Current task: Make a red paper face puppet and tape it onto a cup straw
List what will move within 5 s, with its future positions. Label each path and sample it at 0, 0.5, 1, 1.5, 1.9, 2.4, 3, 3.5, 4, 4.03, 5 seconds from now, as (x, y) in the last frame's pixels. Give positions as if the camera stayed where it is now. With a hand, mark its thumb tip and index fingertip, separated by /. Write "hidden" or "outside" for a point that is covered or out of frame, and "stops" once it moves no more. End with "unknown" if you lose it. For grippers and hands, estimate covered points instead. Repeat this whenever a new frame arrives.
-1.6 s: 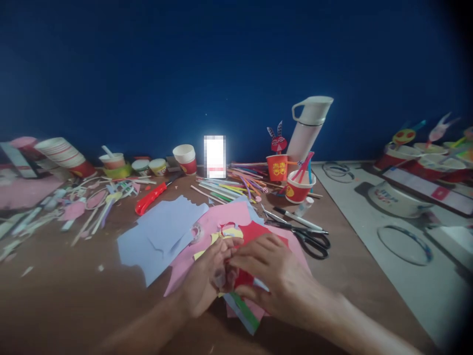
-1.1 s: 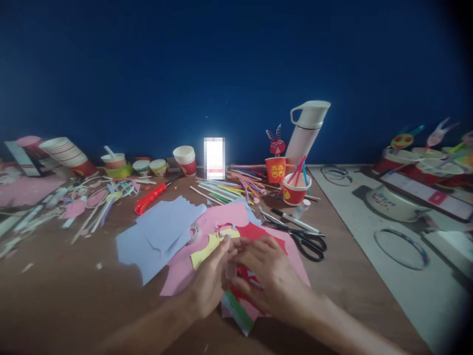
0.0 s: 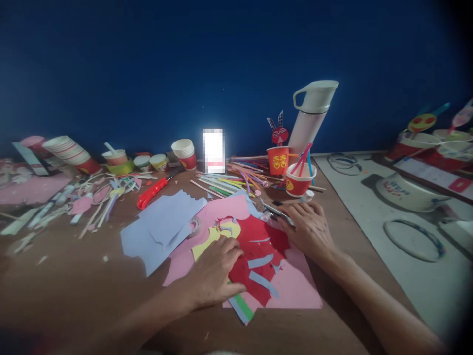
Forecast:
red paper face puppet: (240, 271) (238, 254) (252, 248) (255, 246) (252, 258) (250, 263) (250, 261) (252, 259) (251, 256) (251, 256) (251, 248)
left hand: (244, 289)/(247, 261) (230, 263)/(250, 252) (237, 243)/(267, 267) (232, 234)/(241, 244) (236, 242)/(240, 255) (241, 250)/(238, 262) (242, 251)/(239, 260) (242, 250)/(239, 258) (242, 247)/(239, 257) stops
right hand: (281, 215)/(278, 210) (277, 223)/(272, 219) (269, 241)/(269, 249) (267, 239)/(272, 250) (263, 249)/(270, 261) (260, 254)/(267, 264) (261, 252)/(267, 263) (260, 248)/(268, 259) (258, 245)/(266, 255) (258, 245)/(267, 255) (262, 241)/(263, 249)

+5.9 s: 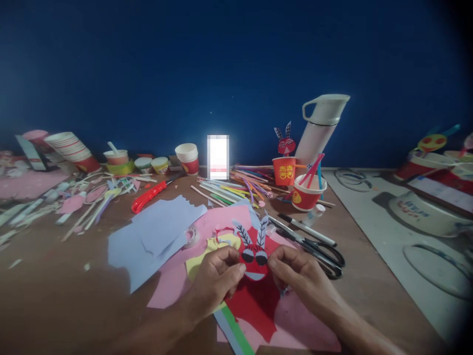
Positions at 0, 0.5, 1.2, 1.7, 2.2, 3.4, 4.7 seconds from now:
red paper face puppet: (254, 259) (240, 240) (255, 252) (241, 239) (238, 272) (242, 297) (242, 297)
left hand: (246, 264)/(240, 270) (230, 246)/(226, 254) (249, 268)/(241, 272) (234, 252)/(227, 259) (221, 278)/(229, 283) (220, 242)/(222, 225) (230, 231)/(231, 234)
right hand: (267, 258)/(276, 276) (276, 252)/(274, 262) (267, 261)/(275, 276) (277, 250)/(274, 254) (278, 254)/(274, 258) (272, 256)/(271, 262) (306, 230)/(301, 231)

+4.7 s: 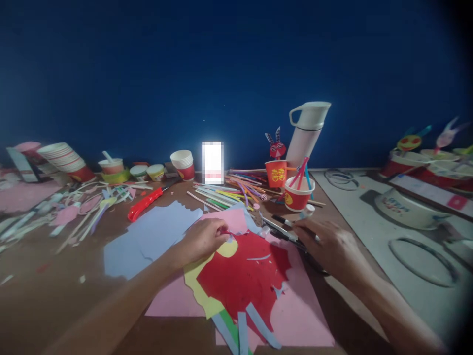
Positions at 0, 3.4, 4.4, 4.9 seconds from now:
curled red and blue paper scrap: (226, 235) (210, 211) hidden hidden
left hand: (227, 235)/(228, 238) (214, 216)/(222, 216) unknown

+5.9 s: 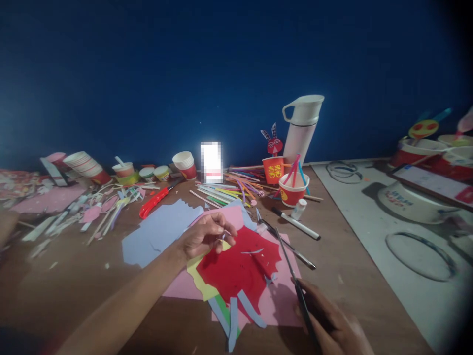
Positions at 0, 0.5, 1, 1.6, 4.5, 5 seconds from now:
black-handled scissors: (296, 282) (296, 283) (297, 284) (298, 288) hidden (329, 286)
thin pale blue paper sliver: (253, 252) (257, 252) (258, 250) (263, 262) hidden hidden
left hand: (225, 232)/(223, 230) (255, 253)/(254, 256) (257, 254)/(260, 255) (263, 262)/(265, 265) (217, 317)/(229, 277) (223, 304)/(234, 274)

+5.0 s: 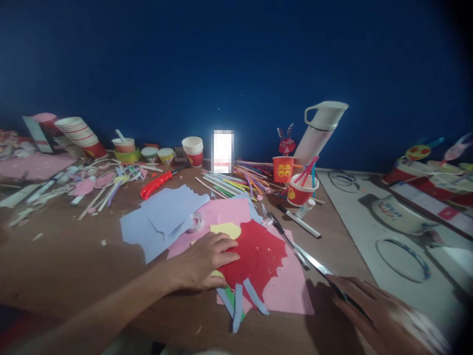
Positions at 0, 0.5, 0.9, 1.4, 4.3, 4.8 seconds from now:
red paper face puppet: (238, 275) (239, 273) (241, 251) (247, 250) hidden hidden
left hand: (233, 287)/(242, 261) (238, 289)/(241, 266) (239, 255)/(243, 256) (241, 237)/(235, 253) unknown
right hand: (332, 295)/(323, 280) (294, 246)/(286, 237) (286, 240)/(278, 234) (262, 247)/(260, 253) unknown

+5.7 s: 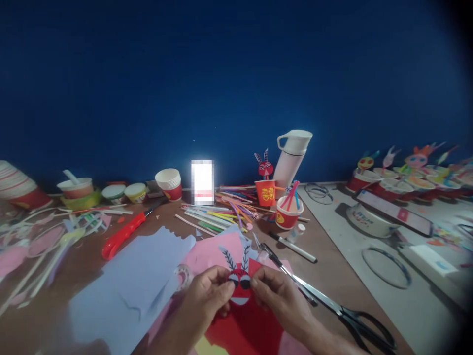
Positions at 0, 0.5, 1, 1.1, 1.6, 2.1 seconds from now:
red paper face puppet: (239, 285) (238, 289) (239, 295) (239, 296) (238, 290) (240, 285)
left hand: (233, 279)/(232, 282) (225, 285)/(225, 292) (226, 288)/(223, 301) (226, 289)/(223, 302) (225, 286)/(221, 300) (227, 289)/(224, 300)
right hand: (251, 277)/(256, 293) (247, 282)/(254, 300) (250, 287)/(256, 301) (251, 289)/(256, 302) (250, 288)/(257, 305) (253, 286)/(259, 300)

